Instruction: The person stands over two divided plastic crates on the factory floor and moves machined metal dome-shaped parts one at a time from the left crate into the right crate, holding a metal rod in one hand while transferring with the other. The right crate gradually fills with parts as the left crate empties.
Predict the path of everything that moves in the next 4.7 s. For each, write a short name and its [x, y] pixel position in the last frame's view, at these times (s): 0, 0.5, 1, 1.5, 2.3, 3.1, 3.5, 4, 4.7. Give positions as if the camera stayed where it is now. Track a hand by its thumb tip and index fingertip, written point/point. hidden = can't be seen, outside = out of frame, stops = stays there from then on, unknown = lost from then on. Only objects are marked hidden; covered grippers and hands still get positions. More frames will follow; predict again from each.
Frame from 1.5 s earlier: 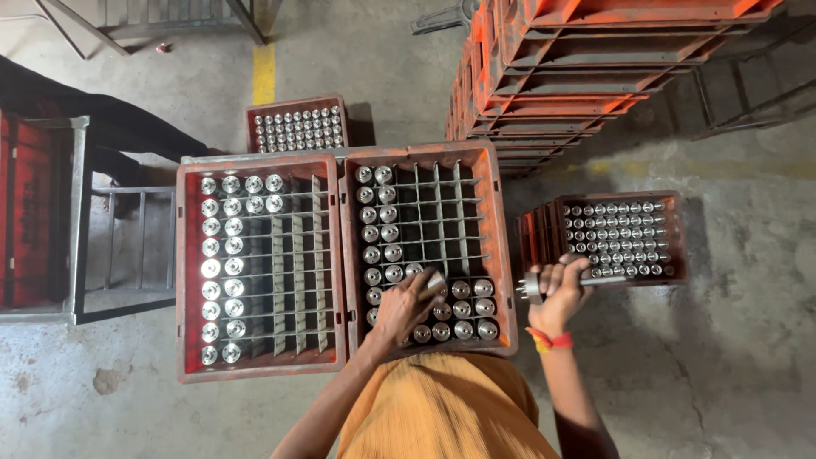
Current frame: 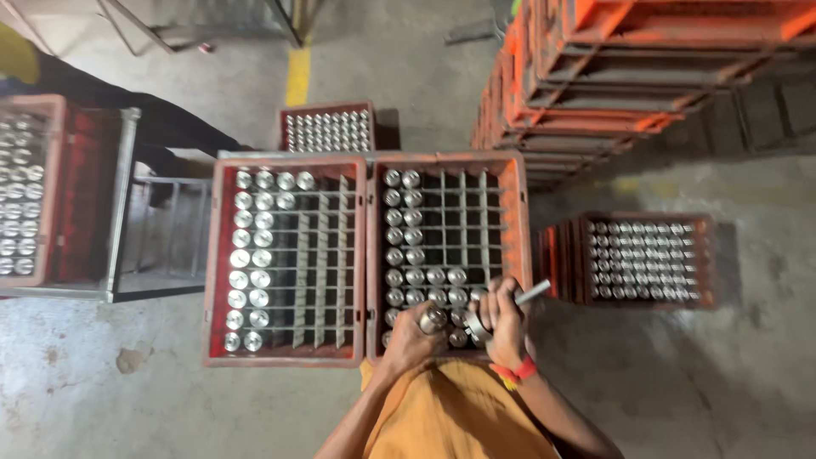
metal rod tool with pinned head: [505, 307] [508, 318] [514, 318] [557, 318] [534, 331] [528, 332] [504, 307] [500, 325] [590, 318]
domed metal part: [431, 320] [455, 341] [469, 347] [475, 284] [479, 277] stops
domed metal part: [305, 180] [305, 180] [305, 180] [305, 180] [301, 185] [306, 261] [448, 336] [460, 343] [487, 287]
left hand: [445, 330]/[440, 318] [464, 361]/[461, 342] [481, 371]/[472, 340] [454, 315]/[480, 285] [311, 192]/[288, 163] [347, 257]/[333, 253] [449, 348]/[447, 334] [469, 365]/[460, 340] [480, 307]/[481, 274]
right hand: [509, 281]/[494, 292] [516, 289]/[497, 301] [526, 293]/[508, 305] [573, 294]/[552, 298] [544, 309]/[525, 315] [532, 306]/[516, 316] [508, 283]/[490, 295] [502, 301]/[484, 311] [614, 294]/[589, 296]

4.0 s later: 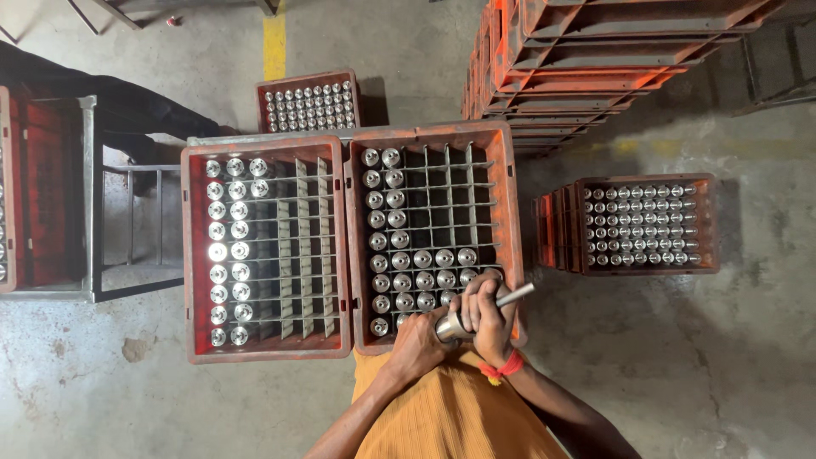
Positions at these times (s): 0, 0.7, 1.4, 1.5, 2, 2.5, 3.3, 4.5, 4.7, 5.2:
metal rod tool with pinned head: [491, 305] [585, 293] [557, 299] [553, 300] [537, 303] [503, 299] [492, 305] [527, 296] [522, 297] [514, 294]
domed metal part: [449, 328] [477, 266] [490, 256] stops
domed metal part: [259, 189] [259, 189] [259, 189] [259, 189] [257, 192] [425, 311] [450, 328] [421, 238] stops
domed metal part: [258, 167] [258, 167] [258, 167] [258, 167] [258, 167] [258, 167] [258, 167] [259, 172] [260, 169] [364, 250]
left hand: [463, 345]/[452, 320] [473, 284]/[473, 250] [287, 208]/[260, 191] [274, 198]/[246, 178] [274, 193]/[252, 183] [435, 310]/[433, 302] [463, 347]/[456, 323] [276, 182]/[246, 159] [284, 168]/[254, 150] [383, 254]/[383, 257]
right hand: [492, 281]/[474, 292] [609, 267]/[584, 270] [572, 272]/[551, 277] [566, 273]/[545, 279] [545, 279]/[527, 286] [510, 271]/[491, 283] [493, 281]/[475, 293] [536, 269]/[517, 278] [531, 272]/[512, 279] [520, 269]/[503, 279]

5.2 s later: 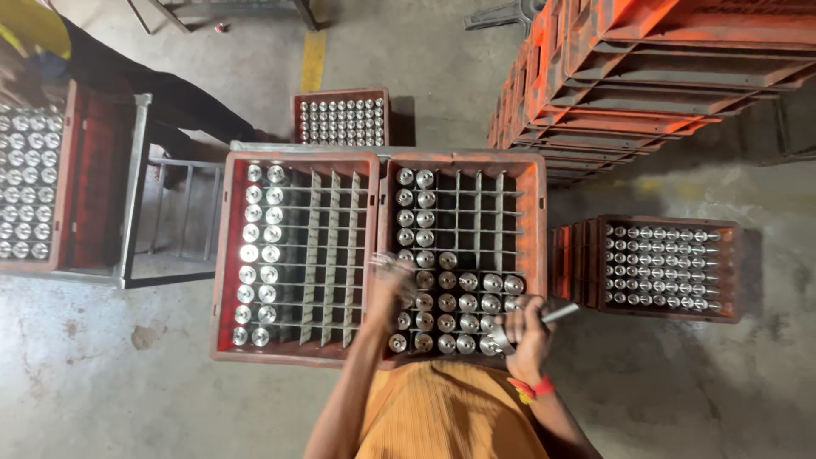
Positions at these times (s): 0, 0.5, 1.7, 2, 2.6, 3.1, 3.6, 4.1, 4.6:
metal rod tool with pinned head: [532, 324] [522, 327] [574, 321] [574, 326] [552, 315] [527, 319] [527, 339] [516, 334] [592, 322]
domed metal part: [389, 265] [467, 350] [464, 264] stops
domed metal part: [260, 337] [260, 337] [260, 337] [260, 337] [261, 327] [353, 309] [471, 357] [476, 359] [488, 273]
left hand: [403, 270]/[403, 273] [478, 365]/[473, 342] [456, 285]/[465, 261] [377, 312]/[376, 299] [276, 319]/[258, 320] [377, 303]/[377, 298] [474, 364]/[473, 344] [481, 382]/[471, 368] [480, 297]/[481, 262]
right hand: [540, 299]/[522, 308] [532, 298]/[510, 310] [594, 298]/[569, 299] [589, 301]/[567, 304] [561, 290]/[542, 299] [530, 293]/[519, 304] [537, 311]/[514, 320] [519, 308]/[499, 320] [610, 299]/[585, 299]

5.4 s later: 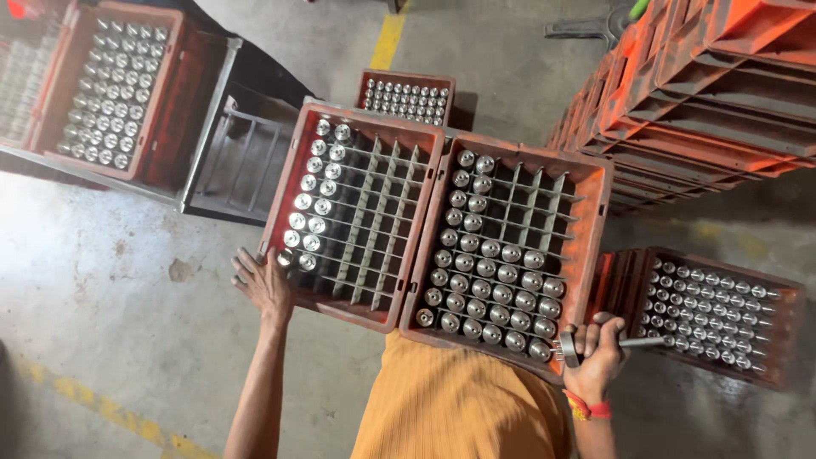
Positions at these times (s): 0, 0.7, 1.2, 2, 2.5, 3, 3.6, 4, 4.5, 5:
metal rod tool with pinned head: [604, 344] [582, 351] [561, 334] [585, 335] [592, 352] [595, 348] [582, 353] [553, 322] [545, 333] [564, 335]
domed metal part: [286, 258] [312, 275] [507, 340] [506, 325] [553, 269] stops
domed metal part: [279, 277] [279, 277] [279, 277] [279, 277] [279, 277] [276, 277] [271, 279] [446, 279] [498, 336] [509, 332]
left hand: [302, 268]/[277, 247] [333, 281]/[330, 274] [497, 364]/[498, 337] [508, 351]/[504, 321] [513, 292]/[526, 279] [282, 282]/[268, 267] [267, 287]/[252, 277] [455, 287]/[453, 280] [494, 360]/[496, 336] [505, 357]/[501, 325]
right hand: [620, 317]/[598, 320] [593, 325]/[573, 329] [575, 306]/[550, 314] [607, 315]/[578, 315] [617, 333]/[592, 329] [607, 322]/[587, 325] [595, 327]/[576, 330] [564, 296]/[544, 305] [556, 307]/[533, 313] [590, 313]/[563, 312]

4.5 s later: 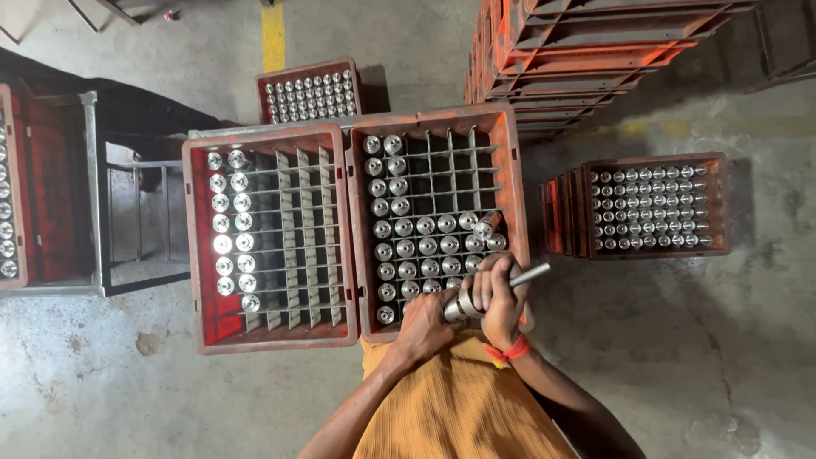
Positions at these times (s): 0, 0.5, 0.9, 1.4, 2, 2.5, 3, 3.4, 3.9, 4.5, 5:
metal rod tool with pinned head: [502, 287] [523, 279] [555, 274] [496, 272] [520, 273] [522, 289] [505, 269] [501, 286] [528, 266] [541, 276] [545, 273]
domed metal part: [455, 309] [466, 299] [421, 211] [423, 204] stops
domed metal part: [250, 303] [250, 303] [250, 303] [250, 303] [255, 300] [240, 316] [443, 302] [454, 307] [456, 286] [446, 201] [446, 201]
left hand: [468, 326]/[463, 302] [477, 319]/[465, 289] [423, 225]/[417, 196] [375, 269]/[372, 255] [289, 299]/[264, 285] [255, 312]/[233, 305] [457, 308]/[449, 296] [461, 327]/[459, 303] [468, 296]/[459, 272] [419, 248]/[420, 232] [271, 282]/[244, 273]
right hand: [504, 259]/[486, 271] [539, 251]/[516, 258] [564, 247]/[544, 255] [491, 244]/[477, 238] [513, 248]/[512, 247] [511, 262]/[509, 260] [495, 243]/[489, 240] [494, 258]/[484, 256] [528, 241]/[519, 236] [537, 252]/[532, 247] [538, 250]/[534, 247]

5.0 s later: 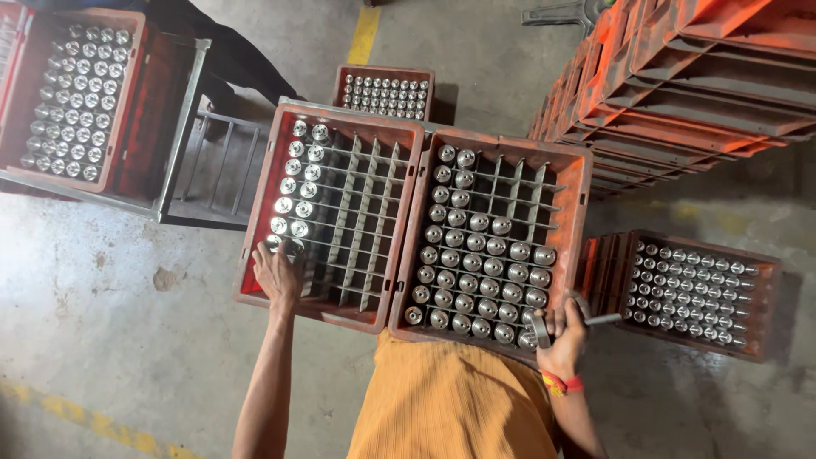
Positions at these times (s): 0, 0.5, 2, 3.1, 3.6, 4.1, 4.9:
metal rod tool with pinned head: [571, 325] [555, 331] [571, 325] [543, 327] [527, 323] [591, 324] [589, 334]
domed metal part: [293, 247] [329, 261] [522, 231] stops
domed metal part: [273, 242] [273, 242] [273, 242] [371, 273] [480, 331] [487, 275] [544, 235]
left hand: [304, 255]/[283, 240] [347, 271]/[352, 270] [479, 257]/[497, 239] [383, 277]/[387, 277] [480, 343]/[484, 322] [496, 296]/[487, 264] [323, 249]/[303, 217]
right hand: [570, 300]/[567, 296] [551, 305]/[546, 299] [575, 299]/[570, 292] [543, 303]/[537, 296] [527, 294]/[519, 290] [593, 295]/[589, 288] [591, 307]/[585, 300]

